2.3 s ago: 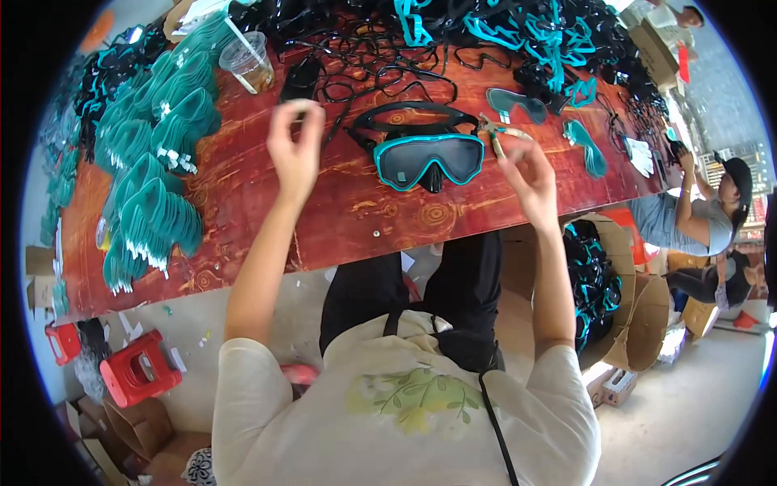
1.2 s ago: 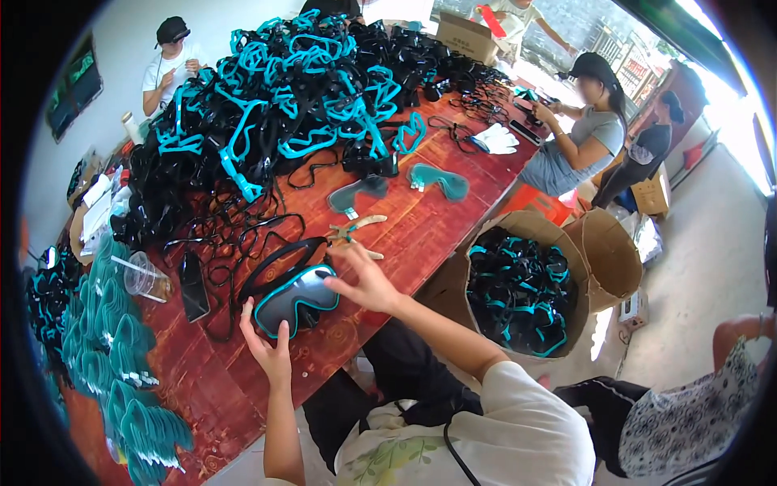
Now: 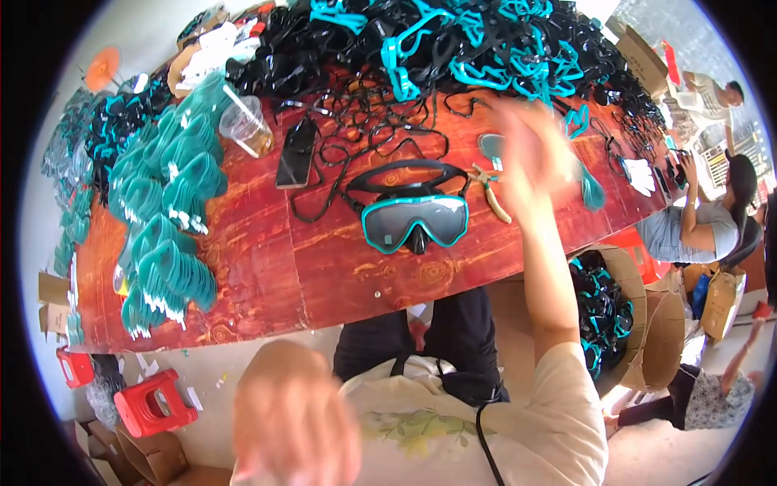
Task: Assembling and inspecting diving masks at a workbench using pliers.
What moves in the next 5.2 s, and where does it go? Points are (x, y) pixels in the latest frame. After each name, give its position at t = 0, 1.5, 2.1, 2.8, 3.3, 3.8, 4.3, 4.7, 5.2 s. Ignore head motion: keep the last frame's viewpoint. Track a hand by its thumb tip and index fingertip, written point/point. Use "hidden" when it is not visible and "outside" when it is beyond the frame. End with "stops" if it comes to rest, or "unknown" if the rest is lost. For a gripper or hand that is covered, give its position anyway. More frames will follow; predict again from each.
teal and black diving mask: (415, 221) (405, 222) (401, 223) (398, 224) (407, 227) (416, 228) (419, 229) (402, 228) (404, 226)
pliers with beige wrapped handles: (488, 187) (488, 187) (488, 187) (488, 187) (488, 187) (484, 181) (517, 189) (416, 193) (448, 181)
left hand: outside (398, 221)/(379, 200) (400, 225)/(378, 206) (401, 229)/(380, 212) (377, 218)/(375, 204) (380, 214)/(381, 208) (394, 215)/(389, 213) (397, 220)/(392, 218) (373, 212)/(370, 213)
right hand: (475, 128)/(472, 112) (441, 207)/(436, 193) (435, 214)/(433, 196) (410, 217)/(409, 203) (415, 218)/(414, 206) (488, 212)/(505, 175) (566, 165)/(541, 139) (433, 189)/(443, 118) (479, 175)/(485, 125)

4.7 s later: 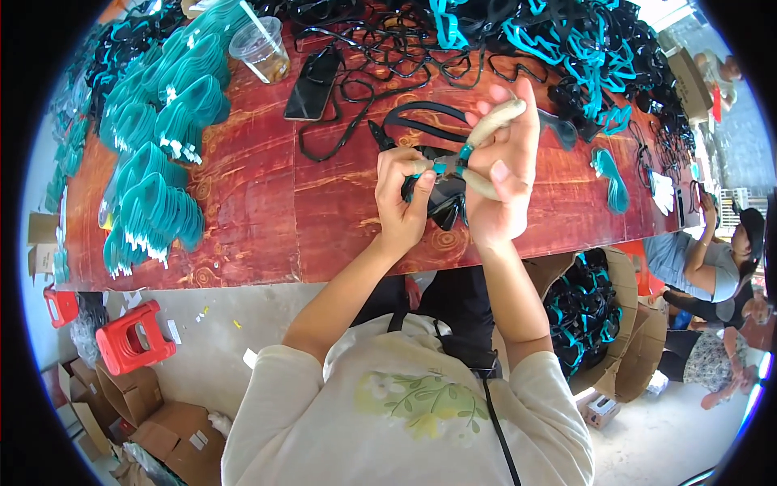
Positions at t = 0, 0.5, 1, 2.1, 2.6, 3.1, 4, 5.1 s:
teal and black diving mask: (439, 188) (438, 185) (452, 185) (445, 189) (448, 184) (452, 174) (431, 183) (432, 189)
pliers with beige wrapped handles: (471, 156) (510, 153) (508, 170) (518, 156) (519, 152) (572, 200) stops
left hand: (431, 176)/(426, 173) (404, 161)/(401, 161) (443, 161)/(434, 139) (473, 174)/(465, 164) (478, 171)/(470, 164) (478, 187)/(455, 164) (412, 165)/(405, 149) (422, 185)/(417, 174)
right hand: (501, 159)/(518, 83) (552, 160)/(567, 108) (485, 173)/(488, 164) (534, 146)/(560, 98) (544, 140)/(549, 108) (527, 191)/(585, 166) (467, 195)/(480, 175) (424, 184)/(425, 161)

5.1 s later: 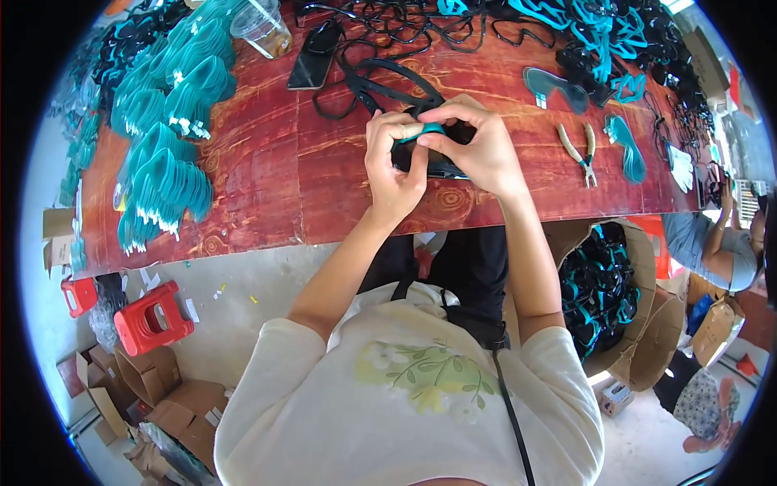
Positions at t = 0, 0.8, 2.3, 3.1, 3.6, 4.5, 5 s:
teal and black diving mask: (433, 146) (469, 162) (450, 167) (414, 163) (416, 172) (417, 184) (412, 186)
pliers with beige wrapped handles: (583, 156) (592, 141) (519, 172) (599, 151) (522, 211) (522, 211) (491, 175)
left hand: (424, 143)/(417, 131) (459, 153)/(446, 139) (449, 167)/(441, 158) (349, 148)/(341, 132) (433, 174)/(439, 129) (433, 173)/(434, 162) (430, 175)/(431, 165)
right hand: (425, 141)/(425, 118) (560, 126)/(597, 116) (609, 227)/(597, 122) (551, 160)/(602, 134) (451, 179)/(459, 157) (467, 174)/(479, 158) (550, 188)/(550, 129)

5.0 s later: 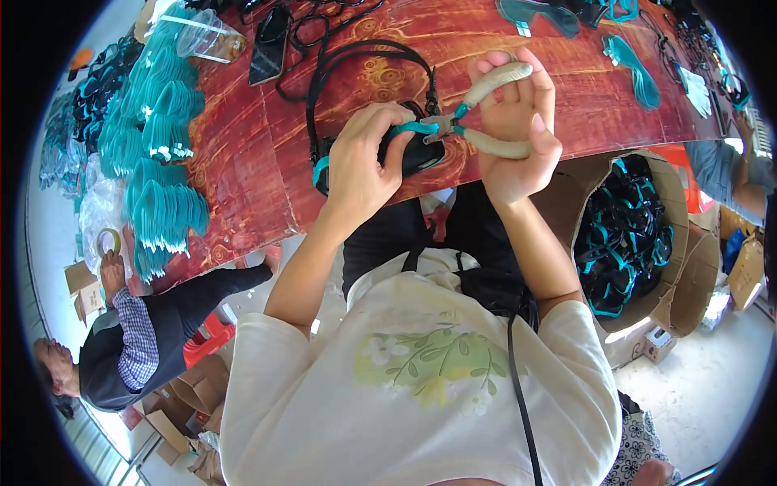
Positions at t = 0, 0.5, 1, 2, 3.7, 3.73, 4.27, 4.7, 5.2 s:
teal and black diving mask: (388, 149) (386, 147) (384, 145) (347, 146) (376, 98) (378, 98) (381, 81) (387, 109) (378, 119)
pliers with beige wrapped handles: (471, 119) (462, 109) (460, 98) (541, 87) stops
left hand: (406, 133)/(404, 123) (406, 128)/(406, 118) (407, 125)/(408, 118) (284, 167)/(256, 143) (373, 109)/(359, 84) (372, 109)/(361, 84) (357, 95)/(355, 75) (360, 132)/(358, 105) (357, 140)/(354, 112)
right hand: (540, 120)/(528, 52) (508, 102)/(500, 48) (505, 71)/(486, 27) (371, 153)/(370, 118) (393, 94)/(388, 79) (395, 97)/(390, 81) (527, 151)/(528, 151) (507, 251)/(506, 246) (506, 191)/(502, 187)

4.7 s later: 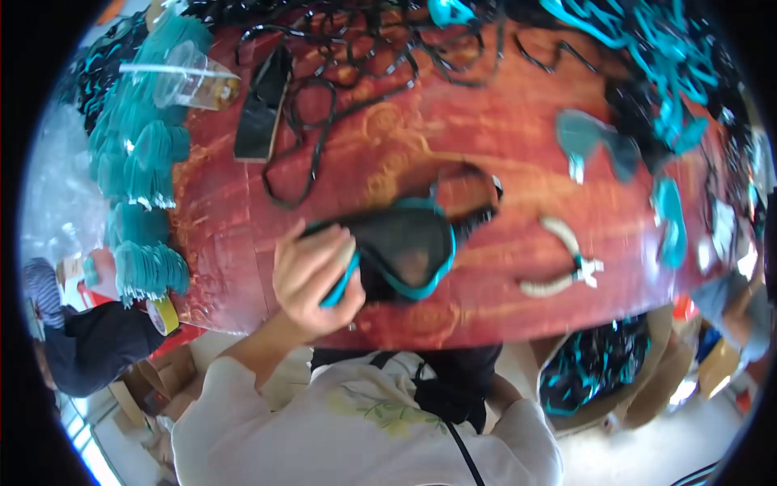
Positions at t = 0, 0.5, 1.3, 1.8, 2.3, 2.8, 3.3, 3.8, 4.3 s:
teal and black diving mask: (382, 253) (370, 256) (429, 221) (405, 212) (416, 269) (404, 239) (400, 274) (446, 274) (439, 256)
pliers with beige wrapped handles: (568, 264) (568, 264) (568, 264) (568, 264) (568, 264) (585, 297) (612, 363) (584, 415) (568, 322)
left hand: (348, 272)/(349, 245) (344, 272)/(344, 248) (402, 222)/(396, 214) (396, 220)/(394, 200) (427, 269)/(419, 231) (402, 260)/(397, 219) (447, 323)/(398, 280) (483, 330)/(434, 285) (478, 307)/(439, 268)
right hand: (481, 333)/(481, 327) (495, 276)/(492, 270) (493, 290)/(503, 266) (428, 214)/(415, 197) (455, 276)/(441, 265) (513, 260)/(556, 199) (699, 437)/(762, 277) (668, 463)/(711, 221) (694, 346)/(663, 174)

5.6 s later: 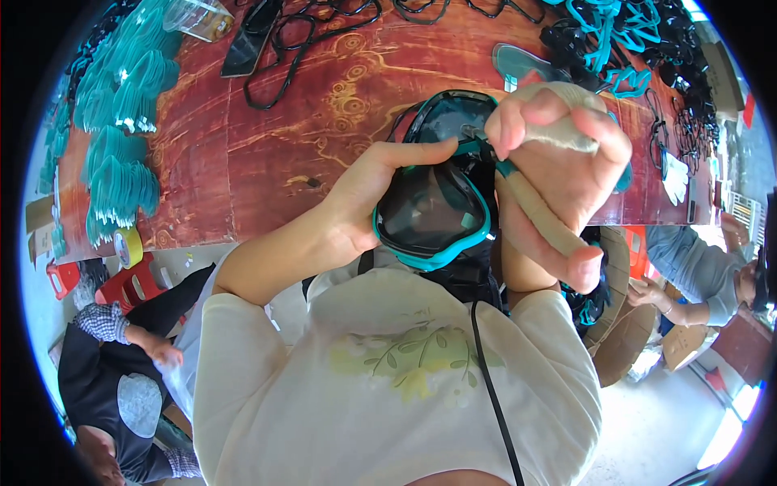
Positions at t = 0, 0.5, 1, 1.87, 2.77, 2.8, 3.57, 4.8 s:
teal and black diving mask: (443, 182) (381, 105) (377, 122) (388, 128) (387, 125) (387, 124) (373, 109) (376, 132)
pliers with beige wrapped handles: (520, 164) (517, 151) (515, 144) (520, 148) (440, 95) (440, 94) (433, 88) (442, 123)
left hand: (448, 141)/(464, 158) (372, 142)/(358, 105) (368, 149)/(363, 92) (377, 149)/(380, 119) (406, 151)/(383, 127) (405, 150)/(382, 126) (402, 134)/(375, 108) (445, 190)/(421, 86)
right hand: (588, 308)/(583, 109) (546, 129)/(563, 99) (405, 142)/(394, 101) (610, 172)/(571, 90) (542, 121)/(478, 27) (535, 123)/(476, 27) (466, 171)/(473, 30) (503, 136)/(480, 46)

